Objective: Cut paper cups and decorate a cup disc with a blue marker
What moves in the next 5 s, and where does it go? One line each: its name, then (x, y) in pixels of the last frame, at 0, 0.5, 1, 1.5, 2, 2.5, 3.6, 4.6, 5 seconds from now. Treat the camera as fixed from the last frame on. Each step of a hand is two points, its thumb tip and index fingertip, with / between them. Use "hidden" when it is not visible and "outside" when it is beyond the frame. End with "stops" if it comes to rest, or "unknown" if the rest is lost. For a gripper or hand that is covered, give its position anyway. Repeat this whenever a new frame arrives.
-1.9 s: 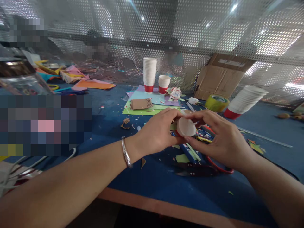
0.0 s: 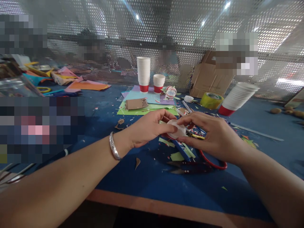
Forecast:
white paper cup disc: (176, 130) (174, 131) (175, 130) (178, 128) (184, 123) (183, 123) (180, 128) stops
left hand: (178, 130)/(179, 121) (182, 123)/(175, 115) (181, 130)/(174, 108) (180, 112)/(185, 117) (181, 118)/(184, 121) (183, 131)/(184, 118) (183, 125)/(184, 126) (182, 134)/(182, 126) (182, 136)/(183, 127)
right hand: (179, 138)/(177, 126) (183, 136)/(175, 126) (177, 140)/(172, 118) (179, 135)/(177, 119) (182, 129)/(181, 116) (183, 131)/(180, 115) (178, 134)/(175, 121) (182, 134)/(172, 125) (182, 135)/(172, 124)

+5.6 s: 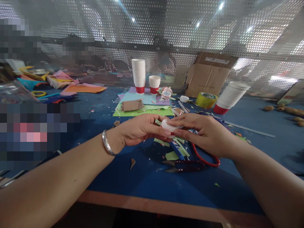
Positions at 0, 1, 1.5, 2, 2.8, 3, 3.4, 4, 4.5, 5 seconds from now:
white paper cup disc: (170, 126) (167, 127) (166, 127) (167, 124) (170, 122) (171, 119) (162, 116) (165, 110) (167, 113) (165, 110)
left hand: (173, 136)/(176, 126) (174, 131)/(175, 126) (170, 121)/(173, 121) (170, 124)/(169, 114) (175, 127)/(173, 124) (176, 125)/(171, 120) (168, 110)/(167, 112) (167, 113)/(167, 107) (170, 114)/(168, 109) (168, 111)/(163, 113)
right hand: (175, 133)/(164, 123) (175, 131)/(165, 124) (177, 132)/(166, 124) (175, 130)/(166, 117) (177, 126)/(174, 120) (177, 124)/(173, 116) (174, 127)/(171, 112) (178, 120)/(180, 129) stops

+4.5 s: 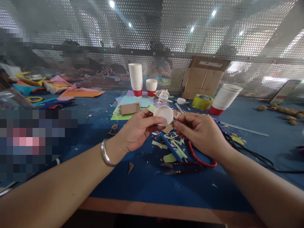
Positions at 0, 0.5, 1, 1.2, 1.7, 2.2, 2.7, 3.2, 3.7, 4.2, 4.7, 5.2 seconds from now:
white paper cup disc: (163, 116) (161, 113) (167, 121) (167, 123) (167, 125) (167, 124) (166, 128) (166, 128) (167, 128) (169, 125) (161, 110) (163, 113)
left hand: (167, 117)/(165, 113) (164, 115)/(160, 116) (172, 128)/(168, 125) (173, 128)/(171, 124) (173, 130)/(169, 125) (173, 133)/(168, 123) (171, 122)/(165, 127) (170, 122)/(164, 130) (172, 122)/(166, 129) (169, 120)/(169, 127) (159, 108)/(162, 112) (160, 109)/(164, 112)
right hand: (174, 123)/(176, 131) (173, 123)/(176, 130) (171, 124)/(171, 122) (170, 128)/(172, 126) (170, 125)/(170, 126) (170, 123)/(171, 123) (169, 123)/(170, 126) (169, 124)/(170, 127) (169, 124)/(170, 127) (172, 121)/(171, 122) (171, 122)/(173, 130) (172, 122)/(175, 131)

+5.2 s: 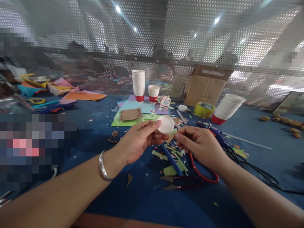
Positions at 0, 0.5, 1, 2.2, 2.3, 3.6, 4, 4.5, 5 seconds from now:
white paper cup disc: (165, 125) (165, 125) (168, 128) (164, 124) (164, 124) (160, 121) (154, 118) (158, 121) (160, 125)
left hand: (162, 121)/(167, 124) (164, 121)/(167, 125) (167, 127)/(169, 127) (160, 119)/(165, 121) (160, 119)/(165, 122) (158, 117)/(163, 117) (152, 111)/(157, 115) (157, 116)/(160, 118) (161, 124)/(159, 116)
right hand: (174, 134)/(177, 143) (174, 136)/(176, 145) (173, 136)/(175, 144) (183, 129)/(179, 128) (184, 129)/(179, 128) (183, 124)/(181, 126) (196, 117)/(193, 117) (205, 113)/(202, 112) (187, 126)/(187, 127)

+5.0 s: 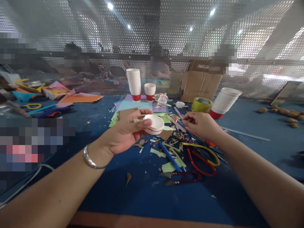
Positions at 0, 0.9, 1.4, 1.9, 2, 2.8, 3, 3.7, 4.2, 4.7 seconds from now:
white paper cup disc: (154, 124) (151, 129) (148, 127) (155, 156) stops
blue marker: (170, 156) (169, 158) (184, 141) (188, 126) (188, 126) (184, 126) (183, 126) (179, 130) (178, 130) (175, 127)
small brown cardboard circle: (142, 142) (142, 142) (142, 142) (142, 142) (142, 142) (150, 139) (154, 153) (153, 157) stops
left hand: (155, 123)/(154, 115) (155, 133)/(154, 122) (155, 131)/(149, 125) (148, 161)/(153, 146) (144, 153)/(150, 141) (150, 139)/(152, 133) (155, 150)/(155, 146) (168, 142)/(165, 131) (169, 138)/(167, 137) (169, 139)/(165, 140)
right hand: (183, 123)/(184, 124) (171, 159)/(171, 163) (178, 142)/(174, 140) (186, 130)/(184, 127) (185, 130)/(183, 127) (181, 127)/(180, 126) (179, 126)/(180, 126) (175, 130)/(175, 129) (172, 134)/(171, 131) (171, 137)/(175, 145)

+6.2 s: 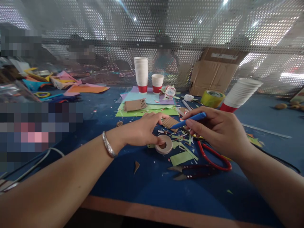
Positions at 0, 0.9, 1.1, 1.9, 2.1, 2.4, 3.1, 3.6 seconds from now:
blue marker: (189, 120) (188, 122) (188, 123) (187, 124) (187, 125) (184, 129) (180, 131) (182, 132)
left hand: (166, 144)/(171, 120) (166, 139)/(168, 122) (159, 133)/(164, 134) (159, 140)/(167, 143) (158, 138)/(166, 142) (159, 143)/(166, 149) stops
right hand: (186, 123)/(184, 120) (185, 126)/(182, 123) (185, 126)/(182, 123) (184, 127)/(182, 124) (184, 127)/(182, 125) (182, 131)/(179, 127) (178, 133)/(175, 130) (179, 133)/(177, 132)

